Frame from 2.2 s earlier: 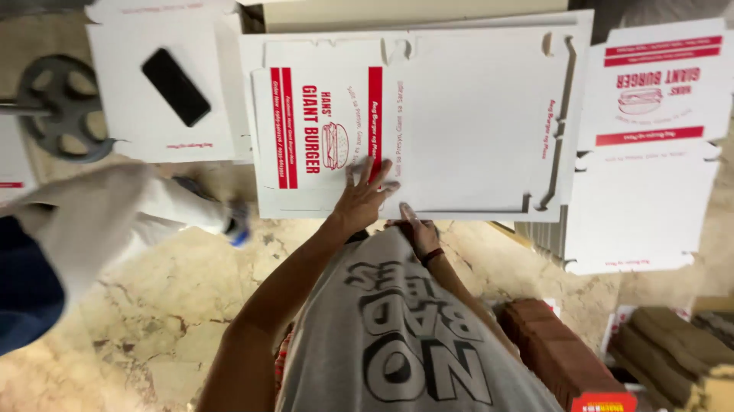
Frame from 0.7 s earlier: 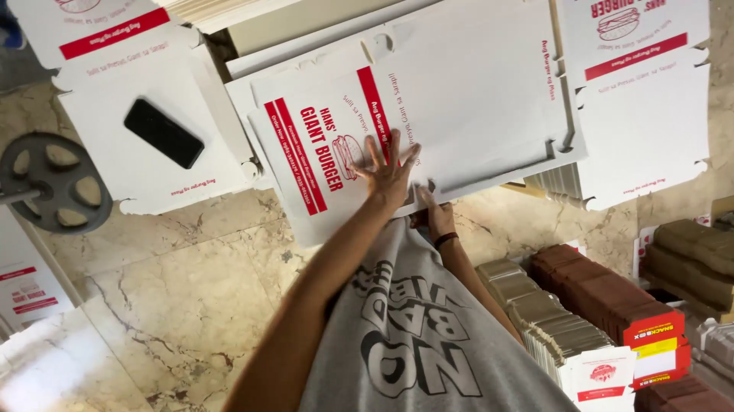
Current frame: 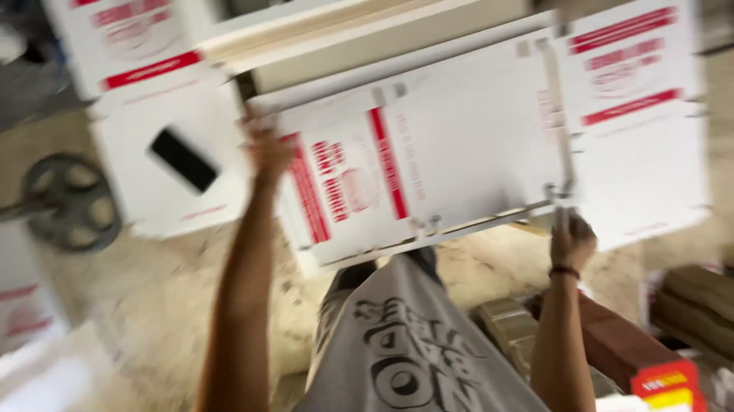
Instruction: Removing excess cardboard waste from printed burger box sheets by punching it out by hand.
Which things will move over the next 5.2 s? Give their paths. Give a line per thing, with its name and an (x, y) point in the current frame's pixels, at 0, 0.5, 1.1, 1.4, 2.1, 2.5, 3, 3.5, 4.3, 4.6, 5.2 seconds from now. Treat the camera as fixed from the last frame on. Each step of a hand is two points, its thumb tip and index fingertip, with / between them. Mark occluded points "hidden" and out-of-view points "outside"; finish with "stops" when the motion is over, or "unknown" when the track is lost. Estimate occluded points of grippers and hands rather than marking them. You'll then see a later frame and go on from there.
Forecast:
white cardboard waste frame: (419, 149) (395, 161) (426, 159) (427, 162) (428, 159) (433, 148) (446, 150) outside outside outside outside
left hand: (294, 148)/(288, 128) (279, 149)/(234, 129) (292, 234)/(290, 229) (292, 231)/(288, 229) (291, 231)/(290, 232) (255, 217)/(247, 206) (183, 219)/(165, 195) (91, 32)/(81, 44) outside (234, 61)/(238, 38) (276, 159)/(223, 139)
right hand: (552, 206)/(553, 214) (550, 123)/(553, 126) (541, 120)/(547, 111) (551, 119)/(558, 112) (566, 110)/(570, 104) (593, 77)/(594, 90) (670, 37)/(682, 44) outside outside outside (533, 69)/(555, 44)

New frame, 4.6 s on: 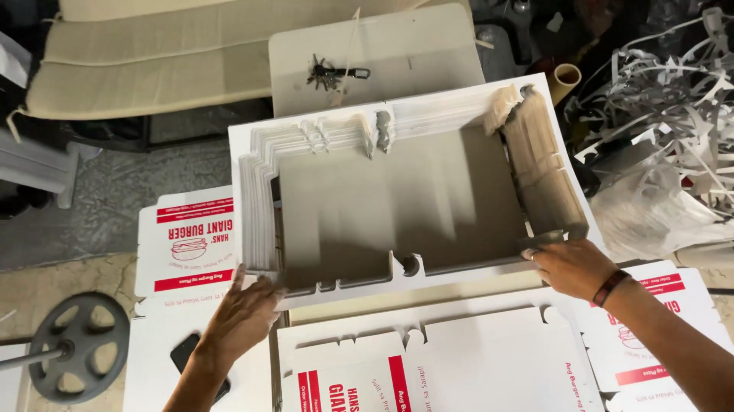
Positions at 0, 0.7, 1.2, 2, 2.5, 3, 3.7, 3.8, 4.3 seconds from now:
white cardboard waste frame: (411, 189) (398, 174) stops
die-cut burger box blank: (436, 372) (436, 372) (430, 381) (434, 401) outside outside (693, 394) (694, 394) (702, 403)
printed burger box sheets with border: hidden hidden hidden (433, 367) (433, 367) (433, 367) (433, 367) (433, 367) (434, 383)
left hand: (274, 310)/(284, 289) outside/(243, 398) outside outside outside/(473, 378) outside/(725, 277) (614, 288)/(602, 272) (602, 284)/(595, 267) (487, 407)/(476, 374)
right hand: (542, 266)/(527, 252) (565, 349)/(585, 326) (556, 367)/(575, 350) unknown

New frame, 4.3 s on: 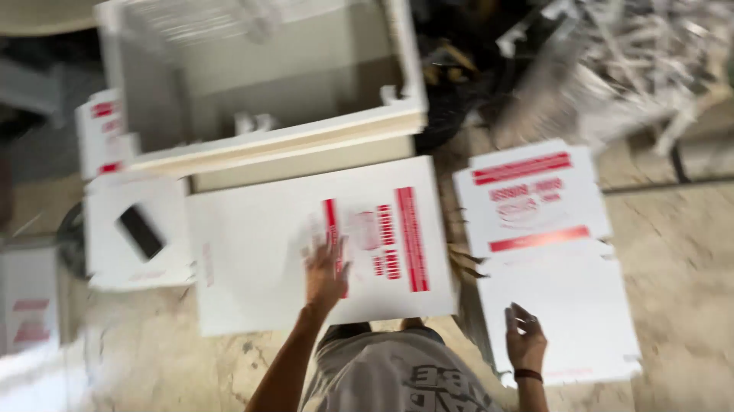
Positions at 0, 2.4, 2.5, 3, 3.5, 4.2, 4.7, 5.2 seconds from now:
left hand: (349, 260)/(343, 234) (207, 329)/(204, 309) (223, 333)/(221, 316) (341, 283)/(315, 249) (400, 285)/(395, 235) (365, 203)/(363, 173) (369, 236)/(391, 208) (356, 263)/(364, 231)

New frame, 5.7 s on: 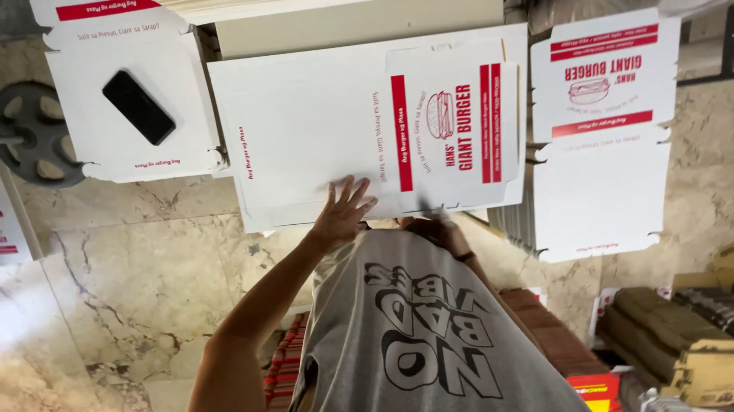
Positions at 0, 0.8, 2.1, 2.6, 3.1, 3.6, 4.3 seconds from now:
printed burger box sheets with border: (373, 132) (391, 138) (415, 96) (412, 18) (377, 133) (450, 97) (450, 97)
die-cut burger box blank: hidden hidden (385, 155) (447, 199) (601, 410) (443, 305) (365, 177)
left hand: (364, 227)/(375, 200) (285, 240)/(280, 195) (262, 142)/(260, 136) (229, 57)/(229, 27) (321, 228)/(335, 218) (284, 199)/(223, 157) (242, 173)/(235, 168)
right hand: (445, 205)/(426, 212) (412, 208)/(413, 215) (390, 181)/(396, 189) (462, 252)/(455, 262) (667, 410)/(669, 407) (479, 331)/(502, 333) (376, 98)/(384, 102)

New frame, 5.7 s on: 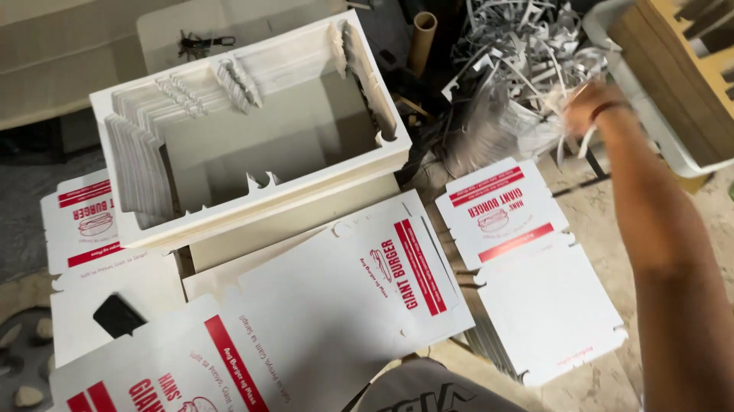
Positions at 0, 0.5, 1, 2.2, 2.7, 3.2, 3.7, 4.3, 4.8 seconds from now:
printed burger box sheets with border: (378, 275) (378, 275) (378, 275) (378, 275) (378, 275) (378, 275) (328, 301) (311, 295) (315, 291)
die-cut burger box blank: hidden hidden (296, 287) (527, 264) (523, 258) (527, 253) (523, 261) stops
right hand: (584, 107)/(594, 108) (475, 232)/(479, 220) (481, 317)/(488, 298) (589, 364)/(595, 357) (579, 359)/(587, 357) (590, 339)/(595, 355) (468, 291)/(484, 282) (463, 316)/(464, 317) (441, 322)/(441, 343)

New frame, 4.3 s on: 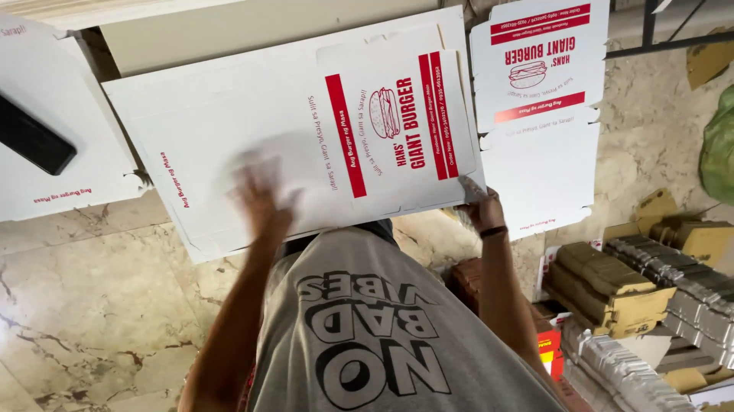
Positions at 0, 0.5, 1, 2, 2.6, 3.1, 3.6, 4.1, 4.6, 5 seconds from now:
printed burger box sheets with border: (304, 135) (346, 136) (324, 139) (310, 163) (301, 177) (295, 181) (303, 167) (299, 240) (305, 288) (305, 264)
left hand: (299, 190)/(263, 161) (417, 173)/(403, 112) (342, 212)/(361, 178) (286, 231)/(297, 189) (233, 247)/(267, 214) (221, 231)/(264, 211) (245, 128)/(226, 82) (239, 222)/(225, 220) (302, 309)/(299, 295) (251, 259)/(256, 245)
right hand: (467, 181)/(465, 181) (473, 193)/(463, 212) (398, 209)/(383, 215) (362, 209)/(357, 228) (259, 271)/(261, 266) (229, 272)/(242, 258) (267, 244)/(273, 240) (358, 295)/(358, 292) (468, 279)/(437, 267) (436, 282)/(451, 261)

